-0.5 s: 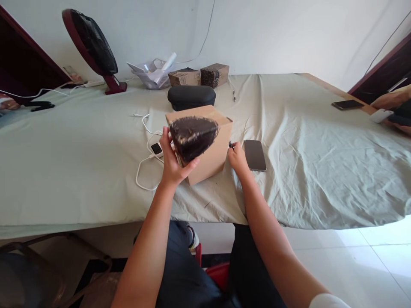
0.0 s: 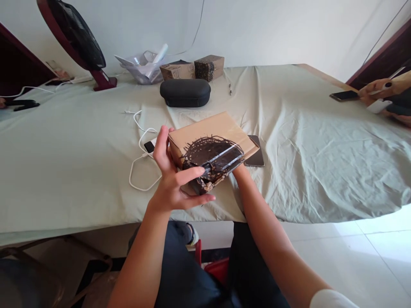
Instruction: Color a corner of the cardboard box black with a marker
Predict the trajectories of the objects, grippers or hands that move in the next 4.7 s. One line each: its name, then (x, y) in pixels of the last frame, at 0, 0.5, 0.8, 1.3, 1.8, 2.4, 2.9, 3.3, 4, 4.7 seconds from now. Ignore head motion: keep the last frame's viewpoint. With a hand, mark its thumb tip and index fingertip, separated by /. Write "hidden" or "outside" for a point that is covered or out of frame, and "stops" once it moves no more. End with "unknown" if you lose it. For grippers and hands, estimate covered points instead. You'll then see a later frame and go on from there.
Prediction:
cardboard box with blackened corner: (211, 151) (201, 145) (198, 142) (196, 132) (184, 132) (188, 131) (200, 138) (201, 139) (200, 136) (195, 138)
black marker: (230, 136) (233, 131) (234, 128) (253, 133) (185, 188) (170, 182) (205, 164) (231, 150) (249, 153) (207, 157)
left hand: (214, 196)/(202, 172) (208, 174)/(189, 152) (208, 178)/(176, 136) (213, 161)/(168, 132) (210, 156)/(163, 135) (209, 157)/(167, 137) (211, 165)/(183, 143) (211, 167)/(187, 144) (209, 168)/(173, 138) (202, 164)/(164, 133)

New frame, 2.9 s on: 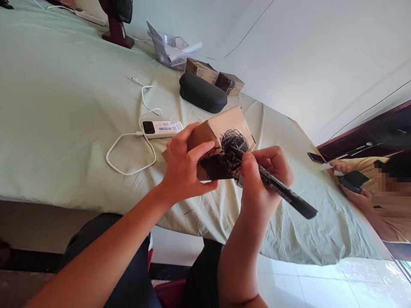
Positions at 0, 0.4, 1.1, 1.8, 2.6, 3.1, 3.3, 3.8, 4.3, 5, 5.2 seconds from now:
cardboard box with blackened corner: (218, 144) (219, 145) (221, 142) (216, 142) (206, 133) (207, 128) stops
black marker: (273, 181) (282, 174) (301, 185) (269, 173) (239, 172) (260, 164) (247, 171) (244, 184) (253, 172) (245, 172) (244, 170)
black marker cap: (237, 174) (237, 174) (237, 174) hidden hidden (240, 161) (222, 165) (202, 161) (207, 168) (217, 180) (219, 181)
left hand: (219, 175)/(214, 143) (218, 177)/(215, 145) (219, 178)/(206, 133) (218, 172)/(194, 123) (208, 163)/(182, 121) (201, 155)/(186, 118) (210, 174)/(220, 157) (201, 164)/(204, 155) (207, 171)/(205, 165) (221, 183)/(218, 182) (220, 186)/(218, 184)
right hand: (247, 155)/(249, 165) (258, 155)/(261, 165) (265, 161)/(269, 171) (239, 158)/(244, 165) (236, 176)/(234, 163) (243, 161)/(256, 149) (226, 168)/(243, 153) (234, 181)/(234, 163) (238, 165)/(256, 159) (233, 166)/(248, 162) (232, 165)/(245, 161)

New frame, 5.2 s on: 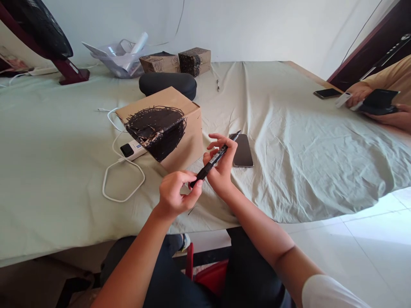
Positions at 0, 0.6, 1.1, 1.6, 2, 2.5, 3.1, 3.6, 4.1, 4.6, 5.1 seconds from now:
black marker: (219, 155) (216, 154) (210, 153) (203, 149) (208, 153) (208, 151) (211, 153) (211, 153) (217, 156) (221, 158) (224, 163)
black marker cap: (200, 175) (196, 178) (189, 172) (183, 172) (187, 174) (188, 173) (190, 173) (191, 172) (197, 174) (202, 174) (206, 176)
black smartphone: (243, 151) (243, 151) (243, 151) (243, 151) (243, 151) (243, 151) (231, 151) (229, 149) (232, 147) stops
left hand: (200, 181)/(195, 181) (201, 178)/(196, 177) (197, 170)/(196, 164) (190, 170)/(189, 164) (194, 171)/(193, 165) (195, 170)/(195, 166) (196, 170)/(197, 166) (197, 170)/(198, 166) (203, 172)/(203, 168) (207, 173)/(208, 169) (211, 175)/(211, 171)
right hand: (208, 154)/(216, 145) (203, 155)/(207, 146) (208, 152)/(214, 127) (226, 152)/(235, 140) (224, 148)/(231, 138) (225, 148)/(230, 138) (224, 147)/(238, 137) stops

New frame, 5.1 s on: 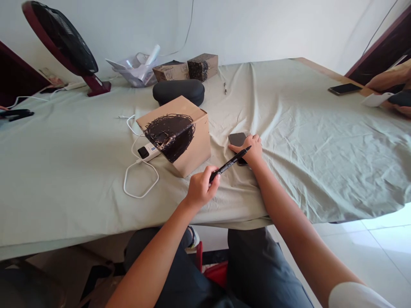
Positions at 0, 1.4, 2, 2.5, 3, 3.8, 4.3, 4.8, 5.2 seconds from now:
black marker: (230, 163) (219, 157) (188, 157) (178, 144) (230, 118) (217, 101) (207, 118) (186, 134) (187, 144)
black marker cap: (213, 176) (195, 180) (165, 182) (164, 175) (201, 147) (191, 155) (186, 159) (151, 164) (159, 167)
left hand: (218, 175)/(218, 172) (188, 181)/(188, 172) (145, 180)/(150, 172) (151, 170)/(150, 165) (176, 166)/(153, 155) (185, 156)/(150, 134) (190, 170)/(184, 165) (140, 162)/(156, 177) (151, 164)/(164, 184)
right hand: (230, 147)/(244, 141) (202, 173)/(192, 183) (165, 173)/(162, 186) (150, 161)/(161, 168) (214, 110)/(213, 131) (211, 111)/(211, 120) (198, 111)/(194, 126) (190, 116)/(192, 137) (188, 133)/(191, 144)

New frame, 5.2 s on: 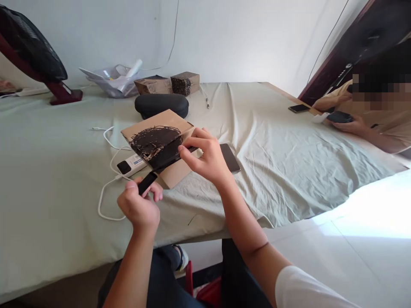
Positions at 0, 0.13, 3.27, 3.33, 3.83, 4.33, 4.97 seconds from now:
black marker: (177, 157) (175, 160) hidden hidden hidden (205, 170) (205, 170)
black marker cap: (147, 182) (147, 183) hidden hidden hidden (207, 172) (207, 172)
black smartphone: (229, 158) (229, 158) (172, 164) (167, 168) (163, 167) (219, 137) (226, 156)
right hand: (177, 147)/(180, 157) (177, 148)/(182, 158) (181, 148)/(156, 155) (176, 149)/(150, 158) (174, 146)/(147, 158) (219, 132)/(216, 139) (220, 157)/(226, 149)

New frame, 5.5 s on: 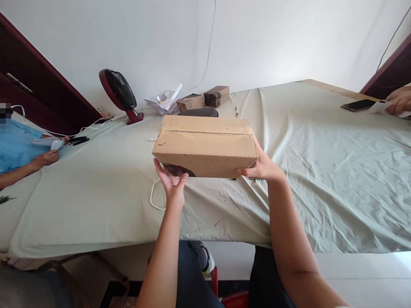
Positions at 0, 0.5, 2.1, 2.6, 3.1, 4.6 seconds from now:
cardboard box with blackened corner: (205, 148) (211, 146) (212, 160) (219, 161) (220, 159) (216, 161)
black smartphone: (254, 168) (253, 177) stops
left hand: (189, 173)/(180, 163) (196, 172)/(182, 165) (187, 173)/(183, 160) (200, 184)/(187, 161) (200, 199)/(186, 155) (198, 187)/(187, 161)
right hand: (232, 174)/(243, 120) (242, 159)/(242, 121) (236, 159)/(238, 124) (244, 147)/(244, 123) (245, 141)/(243, 128) (239, 173)/(239, 132)

